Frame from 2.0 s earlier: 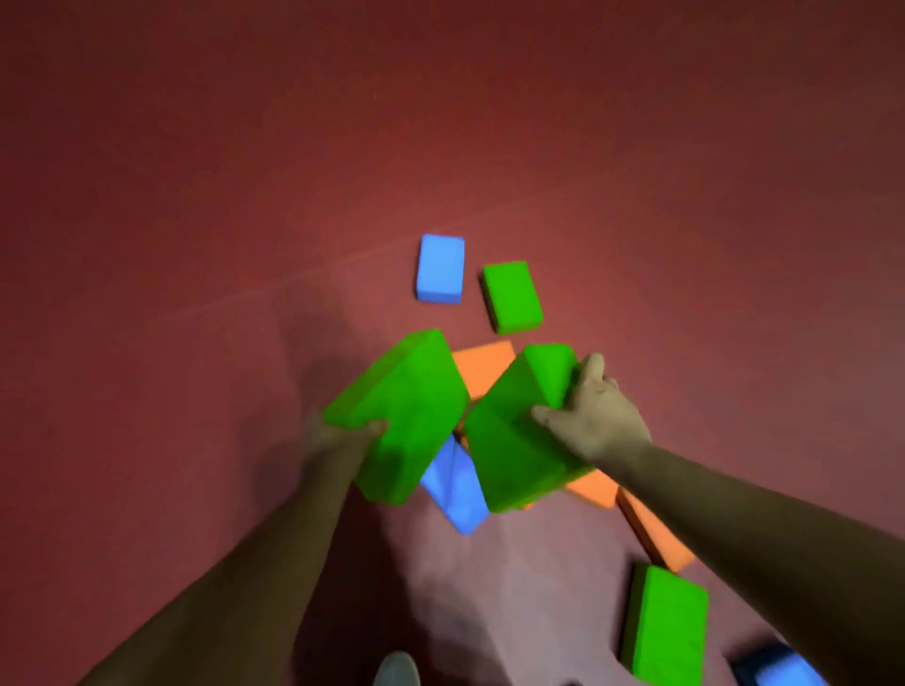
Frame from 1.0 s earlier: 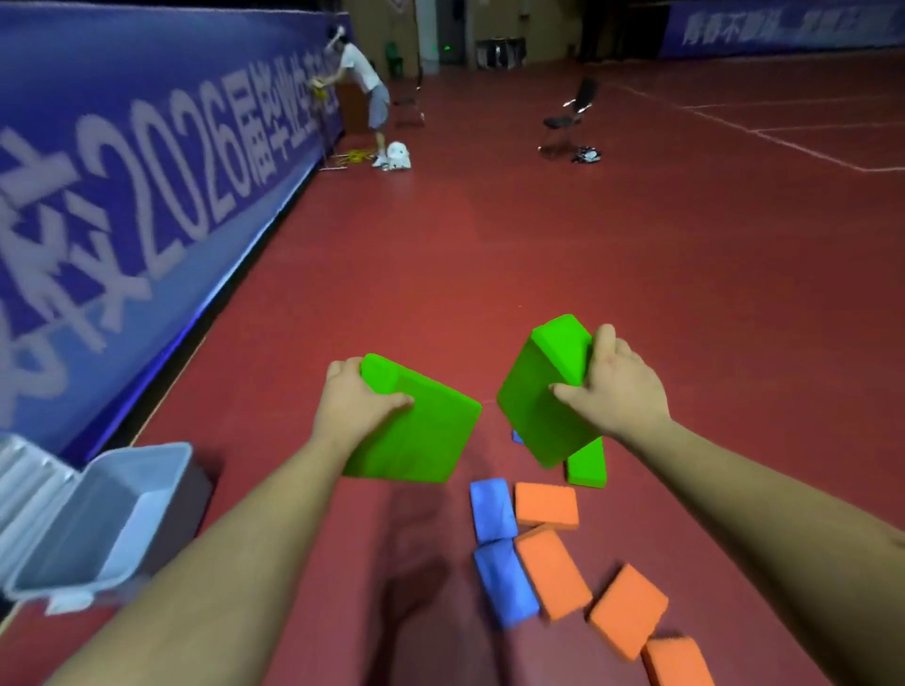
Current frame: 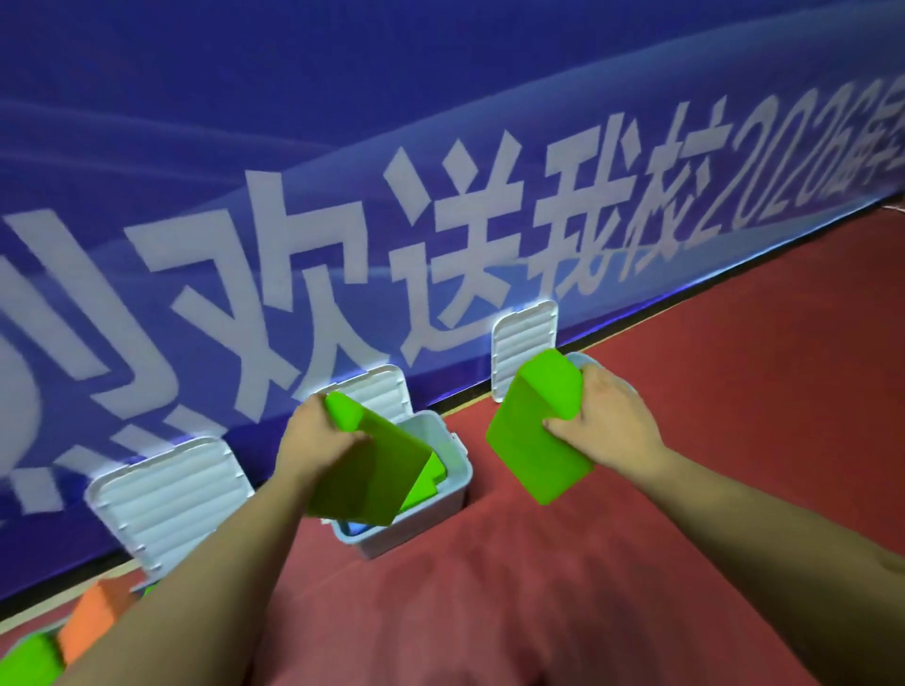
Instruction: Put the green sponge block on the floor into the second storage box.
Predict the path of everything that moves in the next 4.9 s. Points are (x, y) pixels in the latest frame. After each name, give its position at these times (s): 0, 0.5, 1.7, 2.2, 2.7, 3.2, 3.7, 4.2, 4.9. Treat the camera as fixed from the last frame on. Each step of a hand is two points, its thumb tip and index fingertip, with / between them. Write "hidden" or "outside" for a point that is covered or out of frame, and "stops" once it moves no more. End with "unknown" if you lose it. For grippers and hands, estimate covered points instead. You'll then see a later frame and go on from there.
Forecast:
green sponge block: (368, 463) (329, 416) (364, 460) (364, 470) (371, 473) (371, 473) (371, 473) hidden hidden
green sponge block: (540, 426) (431, 368) (394, 439) (376, 449) (385, 449) (385, 449) (385, 449) hidden hidden
left hand: (367, 436)/(346, 416) (326, 401)/(303, 387) (373, 443)/(351, 451) (355, 453)/(345, 456) (339, 333)/(335, 339) (333, 226)/(322, 232) (378, 205)/(368, 209) (588, 273)/(578, 275) outside
right hand: (541, 423)/(576, 382) (432, 366)/(452, 340) (389, 442)/(407, 430) (382, 444)/(394, 439) (395, 325)/(408, 321) (423, 229)/(439, 224) (457, 242)/(485, 241) (714, 380)/(784, 395) unknown

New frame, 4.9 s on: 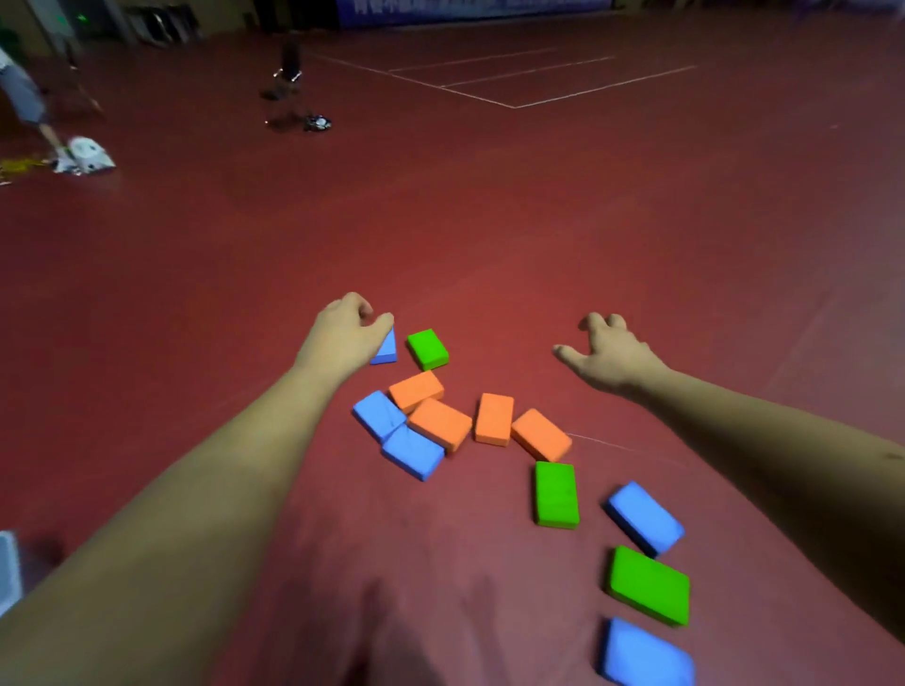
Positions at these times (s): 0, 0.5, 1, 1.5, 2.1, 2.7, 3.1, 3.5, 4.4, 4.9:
green sponge block: (557, 494) (557, 494) (557, 494) (554, 486) (590, 500) (599, 519) (593, 512) (590, 515) (620, 321) (561, 236)
green sponge block: (649, 586) (649, 586) (649, 586) (649, 586) (649, 586) (636, 585) (643, 560) (629, 533) (688, 338) (637, 246)
left hand: (387, 314)/(373, 319) (515, 296)/(504, 298) (559, 366)/(553, 368) (545, 487)/(533, 487) (589, 501)/(576, 491) (597, 529)/(587, 495) (597, 504)/(587, 491) (588, 508)/(578, 487) (618, 321)/(604, 297) (556, 238)/(537, 212)
right hand: (552, 344)/(584, 329) (602, 321)/(626, 321) (602, 375)/(620, 382) (564, 498)/(581, 506) (596, 528)/(604, 527) (646, 586)/(680, 607) (657, 566)/(680, 578) (626, 536)/(648, 534) (686, 337)/(720, 330) (637, 238)/(670, 221)

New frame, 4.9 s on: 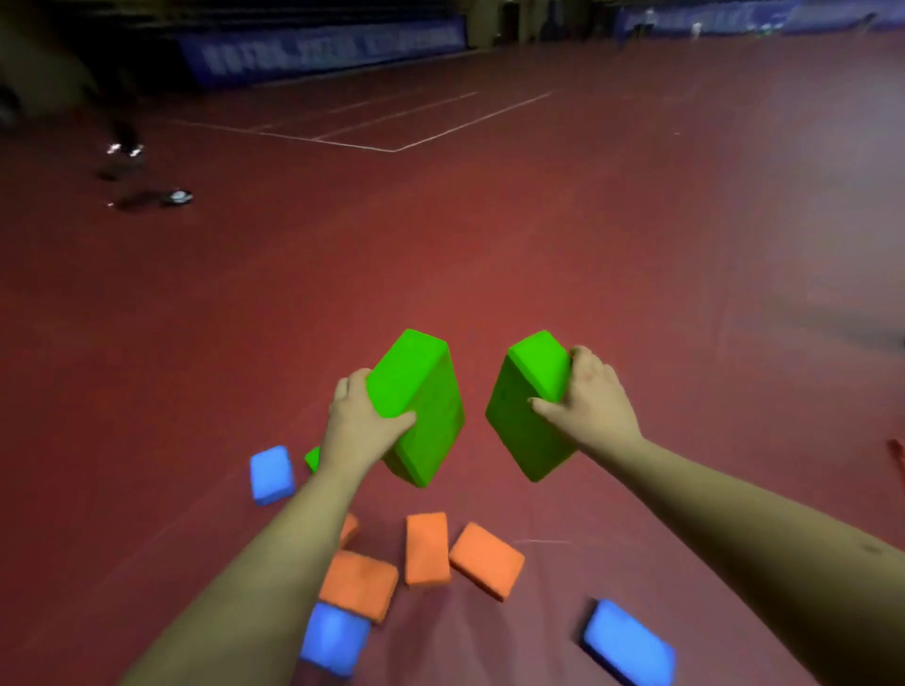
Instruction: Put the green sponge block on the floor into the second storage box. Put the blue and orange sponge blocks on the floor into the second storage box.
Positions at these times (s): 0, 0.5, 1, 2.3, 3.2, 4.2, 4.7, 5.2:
green sponge block: (420, 405) outside hidden hidden hidden hidden hidden hidden
green sponge block: (533, 405) (266, 650) hidden hidden hidden hidden hidden hidden
left hand: (411, 418)/(373, 377) outside unknown
right hand: (530, 402)/(570, 362) (275, 642)/(295, 548) unknown

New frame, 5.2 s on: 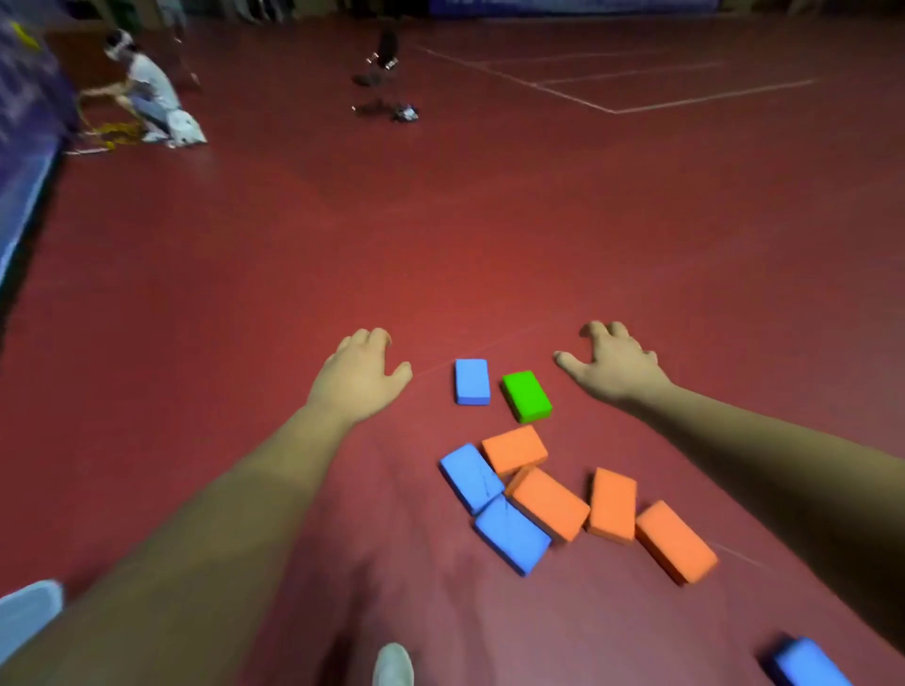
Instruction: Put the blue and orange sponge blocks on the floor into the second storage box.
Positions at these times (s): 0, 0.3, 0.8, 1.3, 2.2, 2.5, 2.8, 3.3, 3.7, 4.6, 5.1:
blue sponge block: (512, 533) (512, 533) (512, 533) (512, 533) (510, 538) (503, 520) (504, 519) (507, 432) (498, 301) (444, 266) (71, 652)
orange sponge block: (549, 502) (549, 502) (549, 502) (549, 502) (549, 502) (549, 502) (549, 499) (584, 420) (609, 298) (546, 240) (295, 414)
left hand: (406, 361)/(386, 346) (409, 376)/(397, 367) (449, 387)/(438, 385) (494, 496)/(481, 498) (497, 518)/(491, 525) (499, 505)/(483, 507) (501, 506)/(485, 505) (514, 427)/(485, 418) (501, 296)/(464, 284) (444, 233)/(383, 249) outside
right hand: (552, 353)/(580, 337) (530, 360)/(556, 355) (532, 404)/(552, 405) (554, 516)/(566, 516) (541, 532)/(543, 549) (566, 518)/(579, 542) (557, 508)/(564, 521) (589, 416)/(615, 427) (618, 295)/(654, 304) (554, 231)/(584, 215) (294, 399)/(328, 332)

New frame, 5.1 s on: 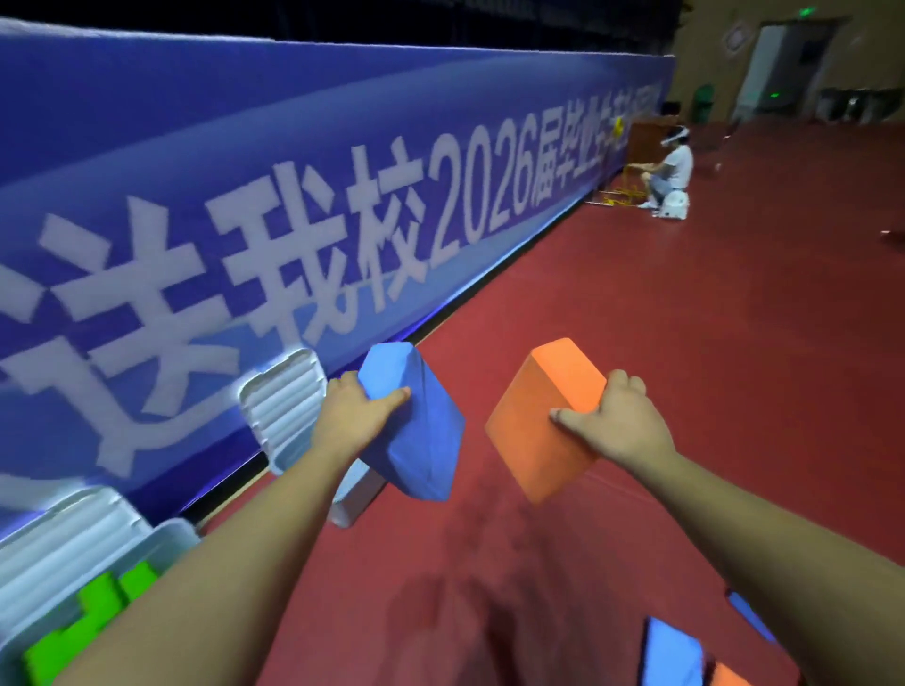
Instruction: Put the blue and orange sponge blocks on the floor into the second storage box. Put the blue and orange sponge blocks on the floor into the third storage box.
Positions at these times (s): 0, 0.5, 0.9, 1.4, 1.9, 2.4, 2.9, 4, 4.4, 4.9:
blue sponge block: (413, 420) outside outside outside (21, 617) (15, 633) outside hidden hidden hidden
orange sponge block: (546, 419) (83, 468) (3, 476) (51, 489) (83, 564) (90, 589) (47, 570) hidden hidden hidden
left hand: (411, 387)/(374, 388) outside outside outside (26, 662)/(13, 636) (53, 641)/(46, 640) outside (265, 264)/(268, 265) (533, 333)/(526, 324) (690, 399)/(680, 391)
right hand: (551, 410)/(604, 394) (90, 457)/(162, 415) (8, 466)/(66, 426) (66, 489)/(78, 463) (113, 578)/(97, 547) (117, 614)/(120, 594) (64, 535)/(92, 518) (390, 313)/(435, 318) (649, 404)/(701, 422) (789, 476)/(835, 504)

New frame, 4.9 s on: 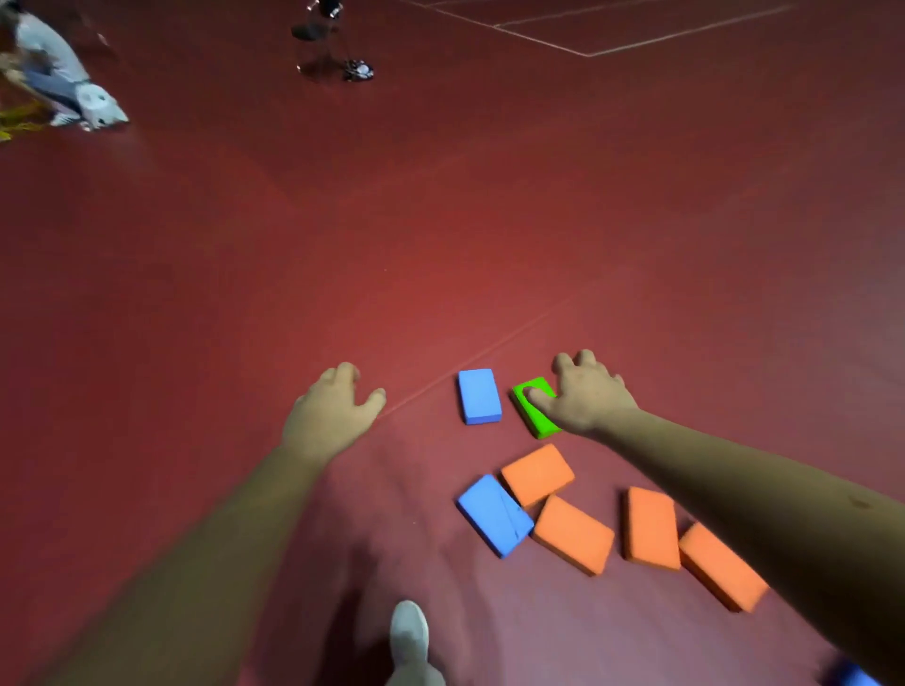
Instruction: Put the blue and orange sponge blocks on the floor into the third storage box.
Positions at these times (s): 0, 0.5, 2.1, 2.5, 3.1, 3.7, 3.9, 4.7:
blue sponge block: (495, 515) (495, 515) (483, 469) (489, 472) (494, 472) (578, 290) (604, 226) (189, 320)
orange sponge block: (537, 475) (537, 475) (532, 475) (536, 479) (540, 468) (659, 303) (689, 247) (336, 276)
left hand: (382, 390)/(359, 384) (441, 415)/(428, 414) (490, 477)/(464, 471) (499, 487)/(475, 479) (503, 479)/(475, 471) (584, 296)/(546, 283) (606, 233)/(555, 227) (184, 324)/(98, 339)
right hand: (525, 389)/(558, 374) (492, 404)/(510, 398) (535, 466)/(547, 461) (540, 476)/(569, 469) (551, 458)/(572, 454) (678, 288)/(712, 280) (712, 228)/(755, 212) (327, 249)/(364, 219)

